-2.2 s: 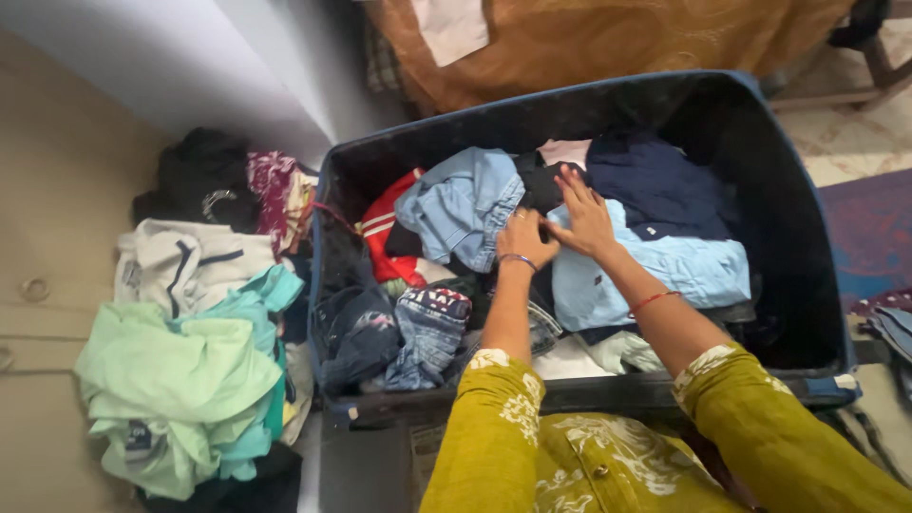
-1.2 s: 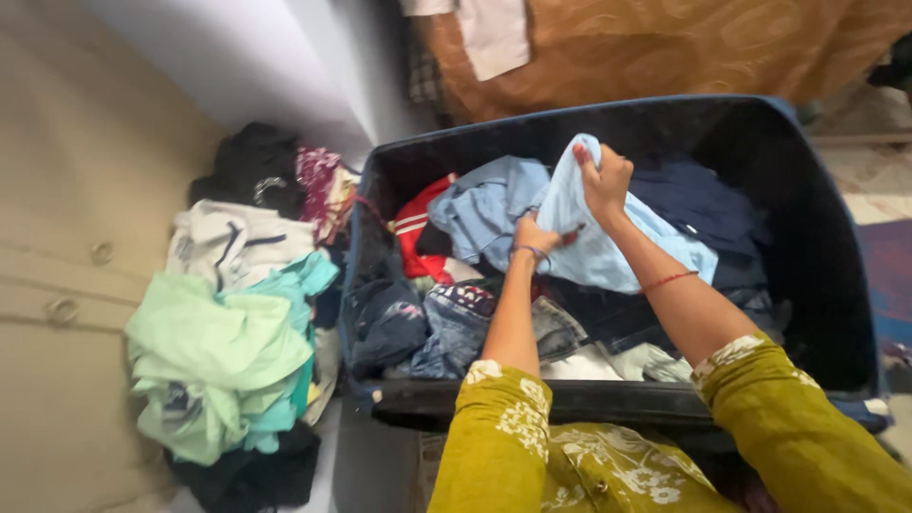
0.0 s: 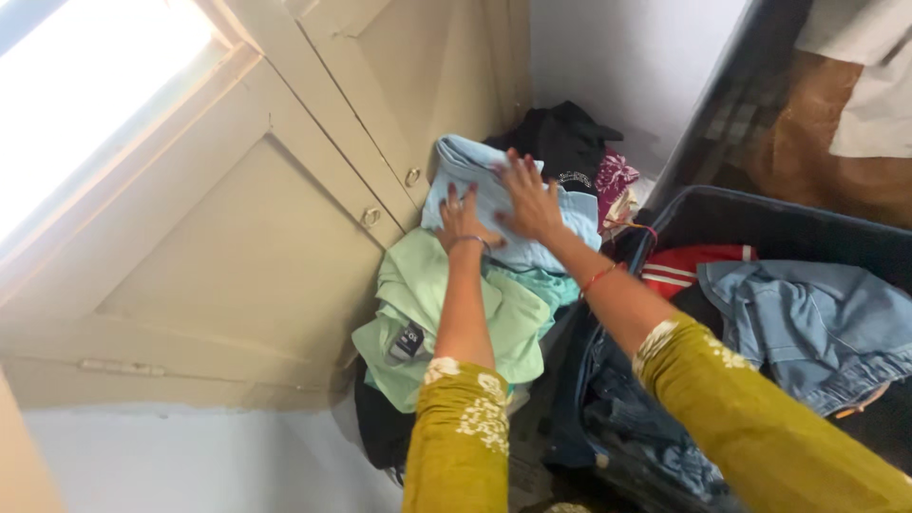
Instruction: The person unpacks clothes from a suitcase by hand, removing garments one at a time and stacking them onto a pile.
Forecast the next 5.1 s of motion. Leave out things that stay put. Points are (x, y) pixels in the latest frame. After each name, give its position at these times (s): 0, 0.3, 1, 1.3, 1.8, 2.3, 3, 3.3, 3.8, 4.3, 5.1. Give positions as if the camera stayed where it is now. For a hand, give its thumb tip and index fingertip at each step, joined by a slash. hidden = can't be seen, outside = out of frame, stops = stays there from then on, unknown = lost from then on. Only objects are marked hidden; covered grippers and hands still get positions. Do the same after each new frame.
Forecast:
plain navy shirt: outside outside outside outside outside outside outside outside outside (868, 174) (532, 123)
left hand: (503, 239)/(469, 180) (497, 250)/(483, 204) (540, 242)/(516, 202) (668, 256)/(668, 200) (851, 353)/(871, 307) outside outside outside outside (770, 160)/(732, 167) (559, 165)/(503, 164)
right hand: (502, 208)/(507, 163) (493, 234)/(490, 201) (540, 246)/(539, 205) (668, 262)/(690, 218) (847, 353)/(908, 327) outside outside outside outside (847, 221)/outside (590, 127)/(579, 73)

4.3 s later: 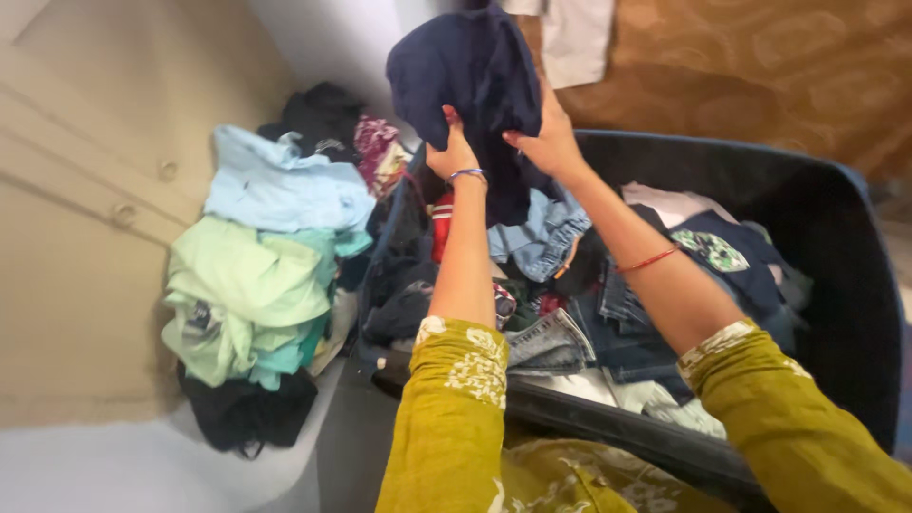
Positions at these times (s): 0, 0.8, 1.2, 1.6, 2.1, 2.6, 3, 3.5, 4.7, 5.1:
plain navy shirt: (470, 93) (256, 105) (285, 125) (301, 136) (306, 130) stops
navy garment with green print: (722, 256) (722, 256) (722, 256) (722, 256) (722, 256) (722, 256) (722, 256) (722, 256) (567, 141) (383, 147)
left hand: (453, 104)/(445, 117) (325, 146)/(276, 156) (330, 179)/(277, 127) (339, 187)/(290, 146) (349, 178)/(320, 141) (485, 192)/(497, 149) (591, 240)/(609, 205) (636, 266)/(619, 236) (536, 147)/(505, 155) (370, 158)/(371, 169)
right hand: (503, 137)/(528, 75) (324, 103)/(291, 55) (333, 179)/(297, 125) (338, 184)/(313, 139) (346, 181)/(328, 134) (491, 192)/(507, 153) (596, 235)/(632, 201) (649, 281)/(693, 262) (560, 181)/(563, 175) (414, 169)/(414, 160)

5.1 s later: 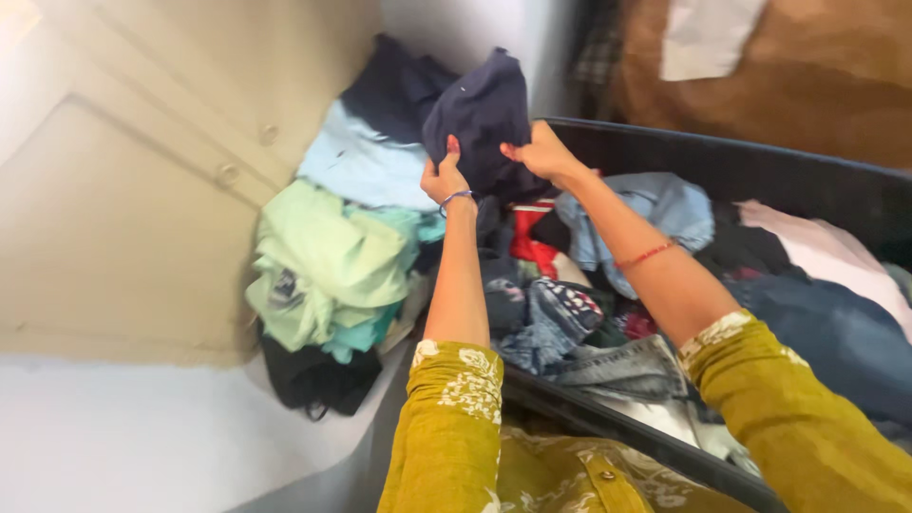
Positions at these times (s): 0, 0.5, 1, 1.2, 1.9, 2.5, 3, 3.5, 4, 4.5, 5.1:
navy garment with green print: (479, 125) (322, 158) (345, 184) (351, 185) (346, 161) stops
dark blue jeans: (819, 331) (819, 331) (819, 331) (819, 331) (819, 331) (819, 331) (819, 331) (773, 322) (809, 336) (820, 267) (595, 127)
left hand: (454, 135)/(452, 146) (344, 175)/(320, 191) (376, 209)/(347, 180) (382, 216)/(352, 186) (520, 178)/(512, 147) (713, 275)/(714, 241) (721, 323)/(739, 267) (729, 342)/(744, 261) (746, 329)/(743, 253) (755, 258)/(757, 228) (579, 113)/(554, 126)
right hand: (500, 150)/(500, 139) (364, 167)/(352, 146) (372, 205)/(359, 174) (375, 209)/(364, 181) (521, 200)/(522, 162) (725, 267)/(773, 239) (751, 324)/(804, 322) (768, 318)/(798, 328) (819, 300)/(845, 298) (822, 217)/(864, 204) (608, 160)/(613, 139)

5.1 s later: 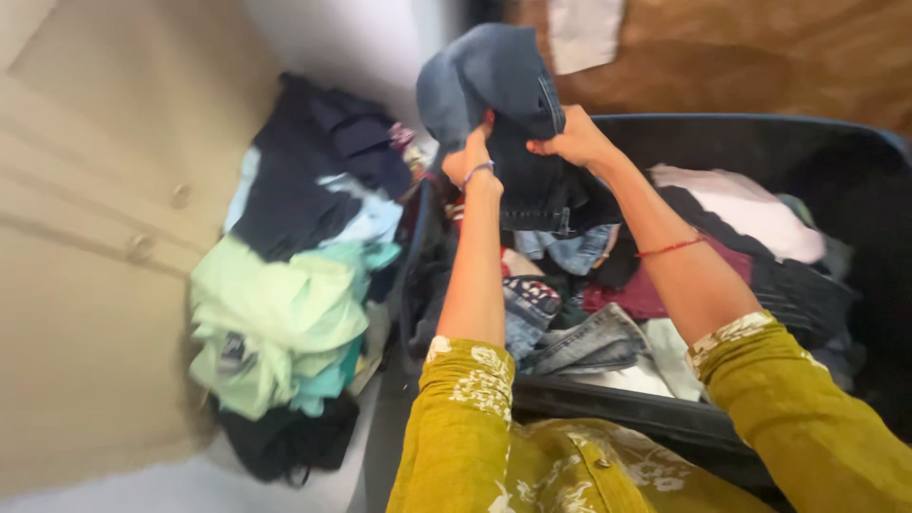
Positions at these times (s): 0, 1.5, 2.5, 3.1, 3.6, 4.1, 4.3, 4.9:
dark blue jeans: (499, 121) (250, 293) stops
maroon shorts: (656, 285) (656, 285) (656, 285) (656, 285) (658, 266) (657, 225) (652, 213) (475, 79)
left hand: (492, 114)/(474, 131) (279, 303)/(250, 300) (545, 190)/(532, 163) (630, 253)/(642, 218) (621, 252)/(619, 240) (621, 203)/(629, 175) (625, 205)/(632, 174) (482, 83)/(468, 70)
right hand: (529, 152)/(529, 132) (289, 310)/(266, 293) (545, 192)/(549, 160) (635, 255)/(671, 216) (640, 265)/(659, 249) (645, 193)/(642, 179) (628, 177)/(613, 165) (492, 80)/(504, 50)

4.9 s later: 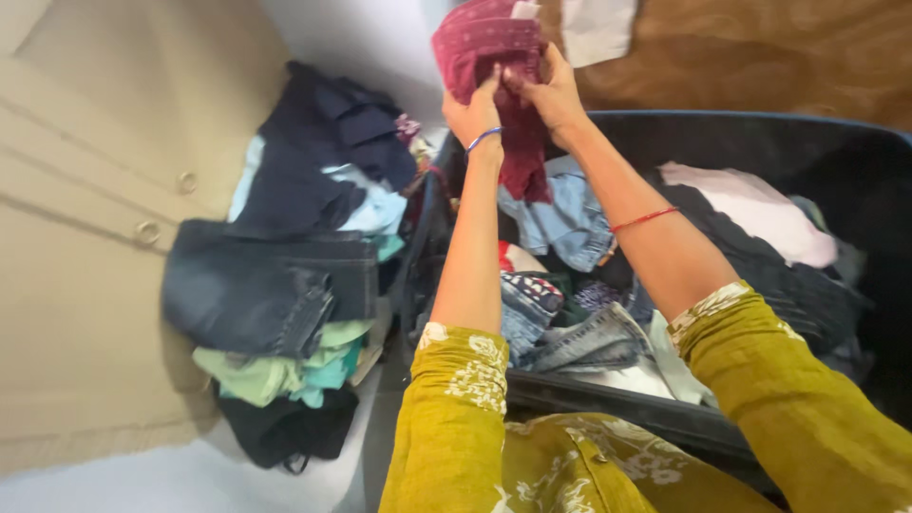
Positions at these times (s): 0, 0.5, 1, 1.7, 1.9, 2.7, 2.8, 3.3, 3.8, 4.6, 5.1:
maroon shorts: (499, 78) (243, 171) (274, 205) (294, 189) stops
light blue denim pants: (563, 217) (563, 217) (563, 217) (563, 217) (563, 217) (563, 217) (546, 197) (550, 206) (561, 219) (433, 119) (233, 178)
left hand: (495, 77)/(480, 61) (281, 171)/(261, 199) (333, 254)/(271, 216) (361, 234)/(317, 214) (401, 203)/(382, 185) (562, 230)/(541, 216) (555, 229)/(529, 220) (538, 211)/(503, 214) (540, 189)/(514, 219) (441, 81)/(426, 103) (245, 127)/(236, 172)
right hand: (507, 75)/(520, 42) (283, 152)/(267, 113) (313, 236)/(295, 205) (364, 247)/(347, 220) (407, 240)/(392, 201) (566, 226)/(574, 190) (565, 219)/(571, 184) (551, 201)/(571, 165) (552, 214)/(550, 199) (446, 70)/(439, 69) (249, 130)/(250, 115)

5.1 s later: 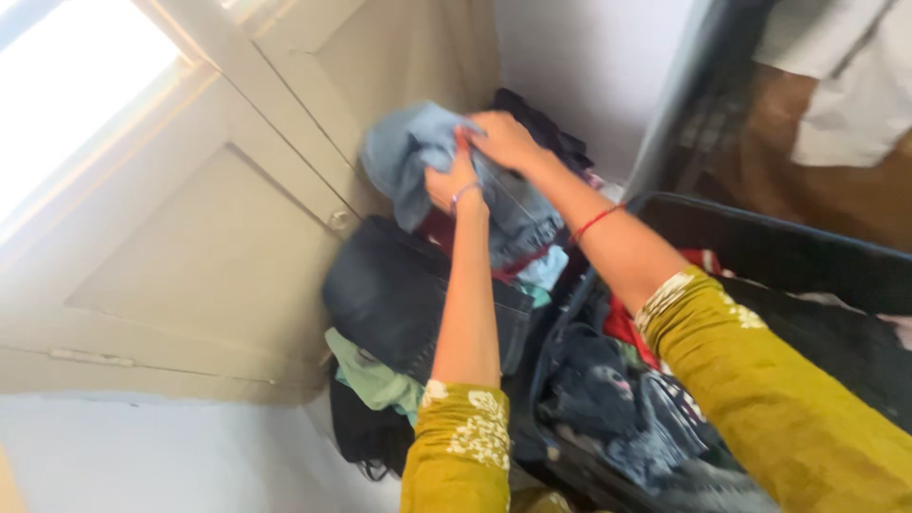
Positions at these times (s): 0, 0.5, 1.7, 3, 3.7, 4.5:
light blue denim pants: (456, 178) (468, 204) (510, 180) stops
black folded garment: (784, 328) (784, 328) (784, 328) (710, 314) (723, 301) (666, 190)
left hand: (466, 132)/(439, 168) (463, 209)/(445, 190) (660, 293)/(649, 260) (652, 301)/(611, 298) (682, 273)/(671, 253) (599, 162)/(576, 136)
right hand: (464, 134)/(466, 120) (460, 215)/(452, 179) (670, 288)/(677, 252) (715, 317)/(756, 262) (724, 308)/(743, 275) (682, 201)/(675, 173)

